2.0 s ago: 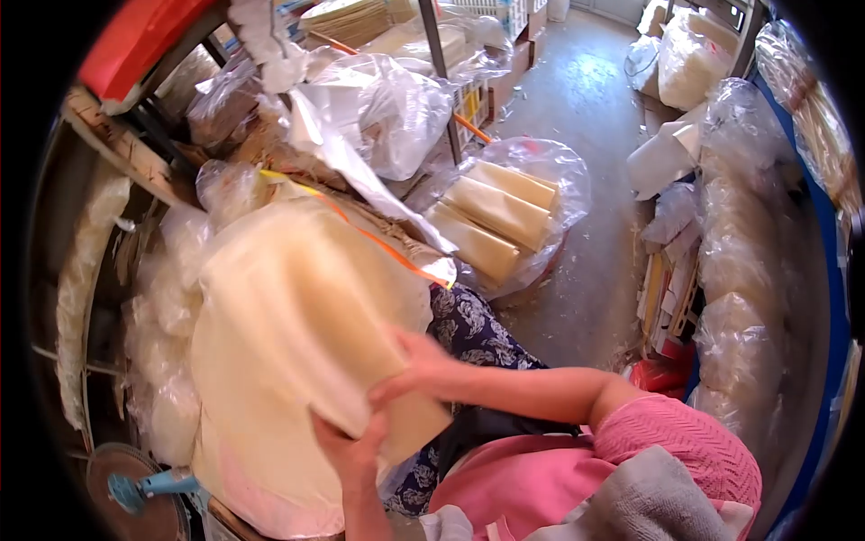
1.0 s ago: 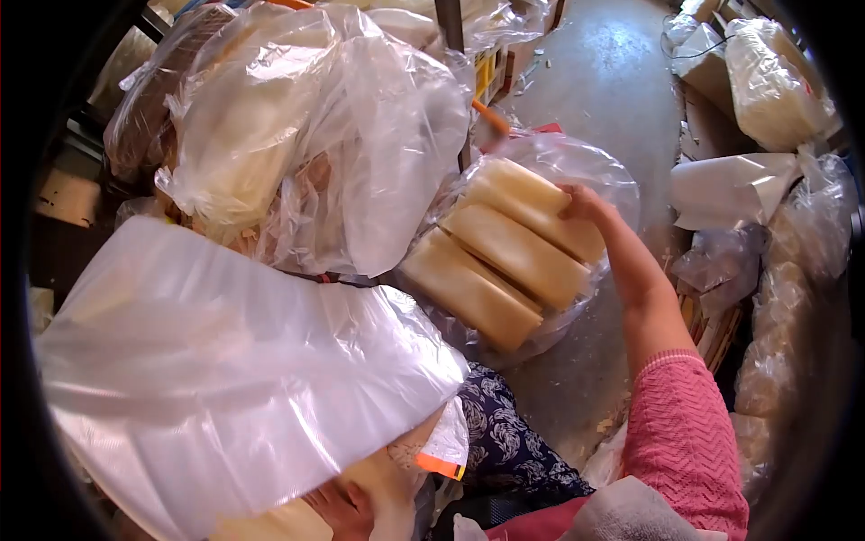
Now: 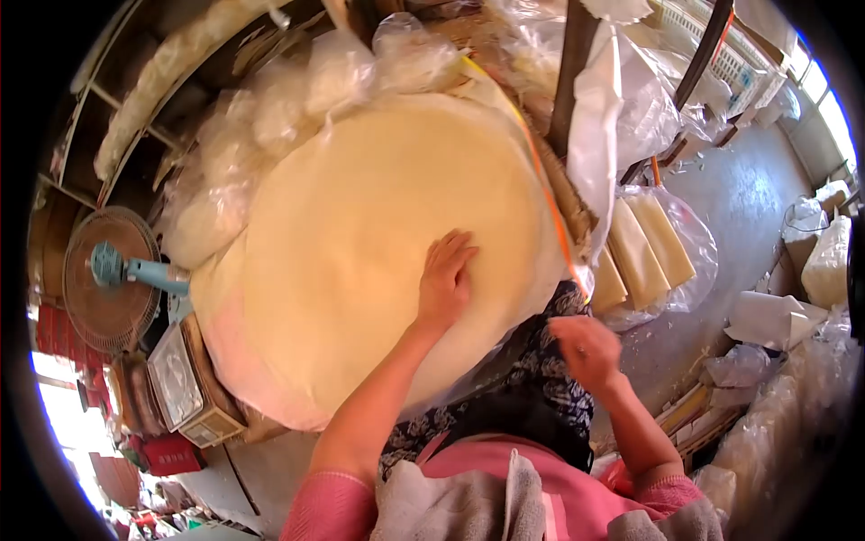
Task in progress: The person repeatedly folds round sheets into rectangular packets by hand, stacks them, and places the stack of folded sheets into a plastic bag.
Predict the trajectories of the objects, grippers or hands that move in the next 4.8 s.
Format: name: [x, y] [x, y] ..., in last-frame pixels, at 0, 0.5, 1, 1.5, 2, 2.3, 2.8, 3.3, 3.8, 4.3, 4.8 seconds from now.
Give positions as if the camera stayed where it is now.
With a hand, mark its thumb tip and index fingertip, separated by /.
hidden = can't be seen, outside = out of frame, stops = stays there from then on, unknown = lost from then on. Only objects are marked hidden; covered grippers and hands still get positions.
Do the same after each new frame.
thin round pale yellow sheet: [392, 243] [392, 243] [392, 243] [341, 280] [283, 185] [315, 279] [205, 140] [358, 279] [333, 321] [347, 301] [362, 280]
left hand: [467, 264]/[472, 246] [375, 435]/[383, 428] [388, 435]/[397, 430] [369, 423]/[367, 410] [387, 407]/[383, 393] [388, 354]/[381, 331] [410, 344]/[394, 311] [274, 350]/[286, 353] [230, 393]/[238, 396] [225, 340]/[220, 317] [408, 361]/[385, 320]
right hand: [562, 334]/[559, 320] [435, 391]/[401, 374] [413, 403]/[382, 379] [391, 373]/[388, 362] [280, 217]/[260, 200] [371, 341]/[340, 333] [113, 181]/[90, 176] [479, 366]/[454, 355] [496, 400]/[469, 397] [508, 336]/[506, 341] [515, 324]/[509, 327]

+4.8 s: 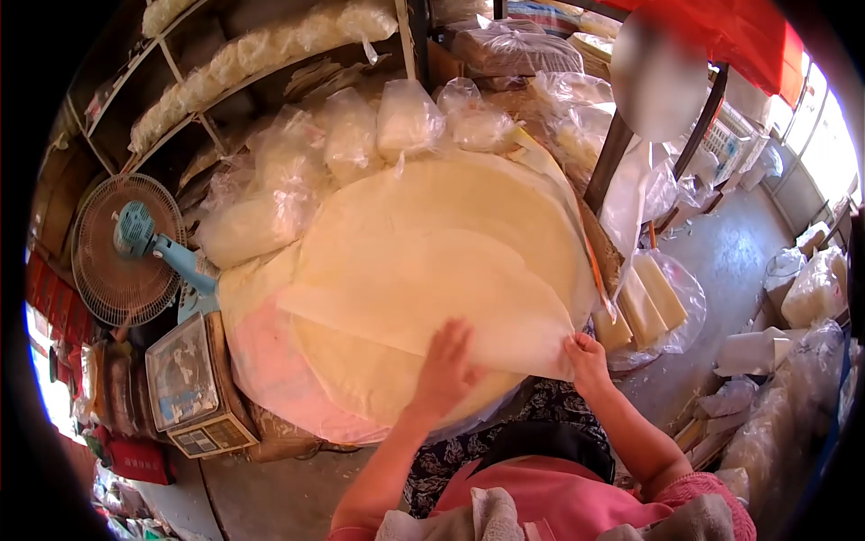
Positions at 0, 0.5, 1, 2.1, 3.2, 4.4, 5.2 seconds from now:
thin round pale yellow sheet: [432, 298] [434, 300] [411, 306] [391, 322] [396, 343] [351, 359] [254, 362]
left hand: [482, 364]/[465, 327] [457, 357]/[465, 357] [429, 384]/[417, 365] [397, 381]/[408, 372] [404, 383]/[402, 373] [376, 410]/[350, 380] [344, 400]/[348, 387]
right hand: [566, 337]/[561, 341] [541, 355]/[548, 309] [447, 352]/[445, 317] [434, 341]/[434, 302] [476, 384]/[473, 352] [412, 408]/[400, 388] [452, 389]/[451, 376]

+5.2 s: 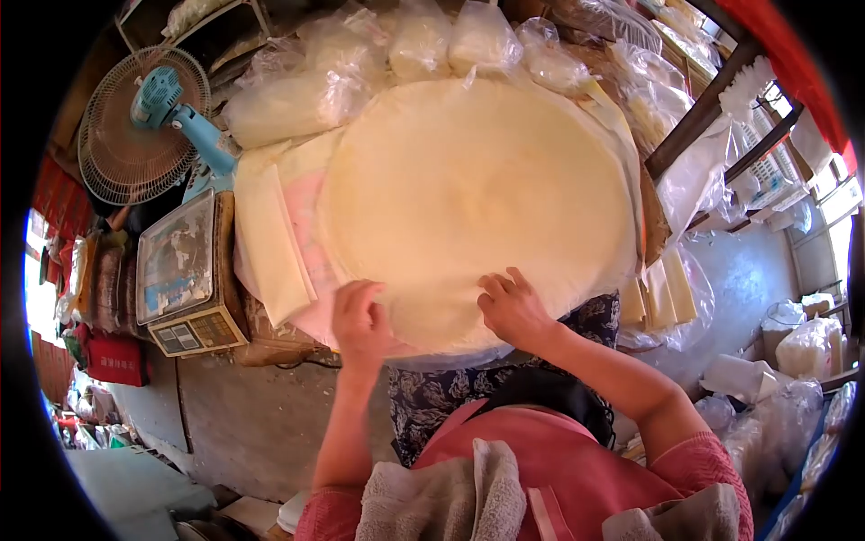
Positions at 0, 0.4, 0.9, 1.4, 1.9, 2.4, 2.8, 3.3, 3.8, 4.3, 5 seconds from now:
thin round pale yellow sheet: [476, 210] [477, 214] [474, 197] [493, 83] [495, 207] [513, 195] [497, 194] [508, 205] [485, 219] [482, 228] [461, 229]
left hand: [369, 303]/[378, 288] [420, 333]/[430, 334] [437, 311]/[451, 299] [469, 279]/[451, 246] [375, 243]/[375, 249] [307, 242]/[315, 230] [493, 249]/[487, 214] [517, 291]/[515, 277] [487, 293]/[478, 277] [465, 295]/[454, 246] [469, 293]/[476, 285]
right hand: [485, 315]/[488, 300] [479, 312]/[485, 295] [499, 258]/[501, 246] [572, 98]/[542, 64] [550, 323]/[528, 302] [592, 319]/[587, 315] [604, 279]/[597, 279] [650, 277]/[643, 242] [514, 265]/[524, 229] [549, 232]/[552, 215] [506, 252]/[527, 224]

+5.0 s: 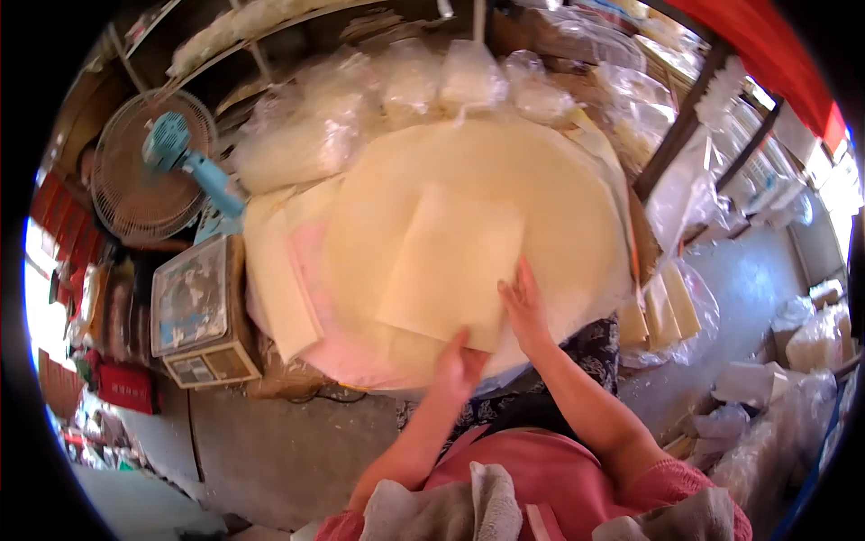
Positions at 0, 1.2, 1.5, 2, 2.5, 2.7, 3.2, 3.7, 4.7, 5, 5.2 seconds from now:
thin round pale yellow sheet: [453, 268] [458, 280] [444, 281] [292, 267] [284, 278] stops
thin round pale yellow sheet: [541, 210] [541, 210] [541, 210] [541, 210] [541, 210] [467, 249] [470, 249] [467, 252] [474, 211] [463, 214] [468, 221]
left hand: [465, 327]/[472, 318] [445, 271]/[434, 251] [432, 283]/[418, 263] [317, 320]/[279, 288] [291, 319]/[283, 295] [320, 334]/[319, 317] [417, 369]/[428, 362] [426, 378]/[433, 374] [462, 331]/[456, 297] stops
right hand: [497, 286]/[517, 258] [513, 273]/[524, 246] [503, 287]/[498, 260] [474, 347]/[465, 331] [472, 364]/[476, 355] [476, 346]/[478, 342] [473, 352]/[479, 345] [472, 351]/[476, 349] [511, 136]/[515, 134] [466, 325]/[458, 270] [484, 257]/[496, 255]

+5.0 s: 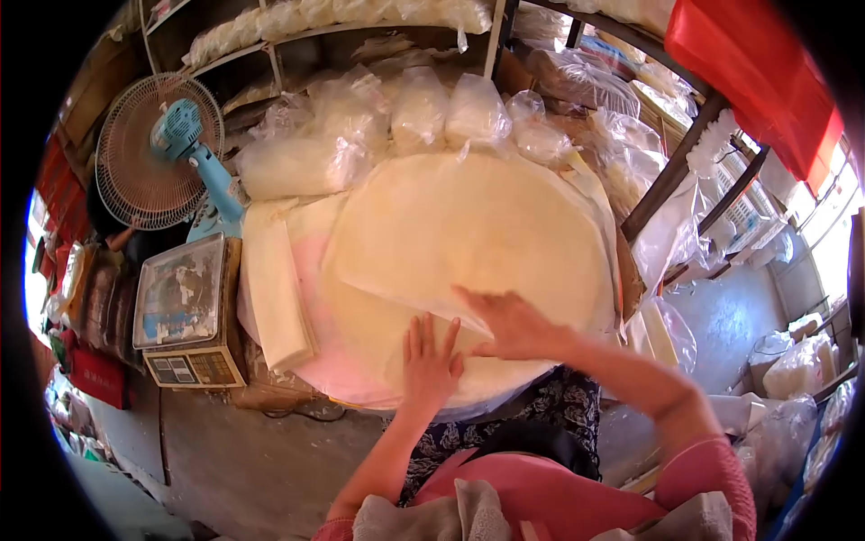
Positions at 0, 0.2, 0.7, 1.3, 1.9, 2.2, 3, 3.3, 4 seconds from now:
thin round pale yellow sheet: [466, 243] [469, 250] [470, 255] [463, 239] [481, 153] [473, 227] [514, 250] [502, 267] [505, 251]
left hand: [457, 353]/[455, 320] [457, 354]/[453, 324] [455, 361]/[456, 333] [454, 332]/[450, 316] [459, 326]/[452, 305] [526, 331]/[519, 302] [373, 289]/[397, 268] [363, 304]/[363, 311] [446, 292]/[438, 260]
right hand: [467, 347]/[462, 295] [484, 285]/[493, 285] [469, 301]/[477, 314] [456, 289]/[471, 280] [521, 133]/[527, 131] [506, 281]/[482, 276] [544, 351]/[528, 333] [568, 372]/[559, 363] [590, 333]/[583, 336]

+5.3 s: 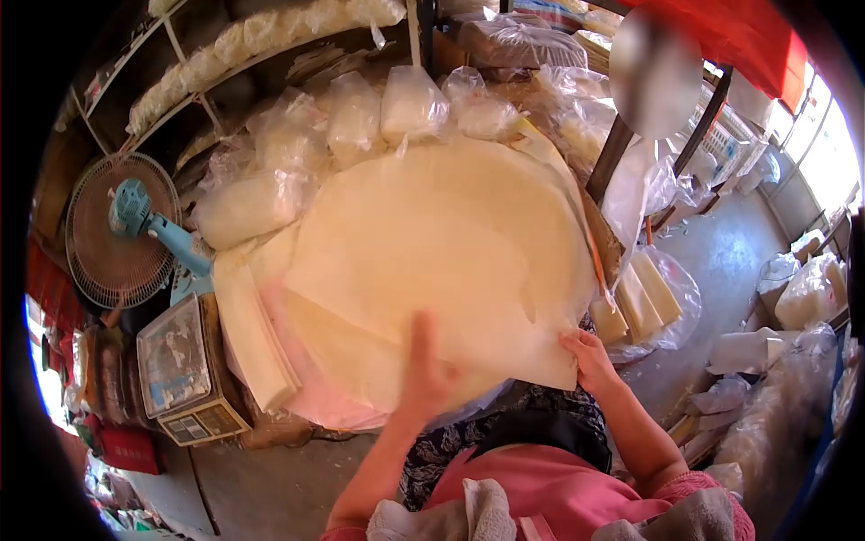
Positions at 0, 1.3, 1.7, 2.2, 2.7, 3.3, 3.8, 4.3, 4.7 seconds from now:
thin round pale yellow sheet: [432, 284] [419, 310] [401, 305] [432, 254] [412, 335] [415, 311] [369, 330] [244, 324] [252, 326]
left hand: [464, 359]/[427, 317] [421, 375]/[403, 334] [410, 365]/[422, 361] [447, 375]/[456, 365] [412, 375]/[417, 364] [406, 303]/[395, 285] [397, 378]/[363, 362] [253, 368]/[233, 343] [268, 361]/[259, 333]
right hand: [560, 335]/[552, 332] [489, 287]/[495, 268] [438, 330]/[442, 290] [469, 291]/[474, 247] [488, 373]/[474, 348] [461, 312]/[453, 285] [431, 372]/[422, 351] [441, 373]/[431, 349] [453, 364]/[453, 355]

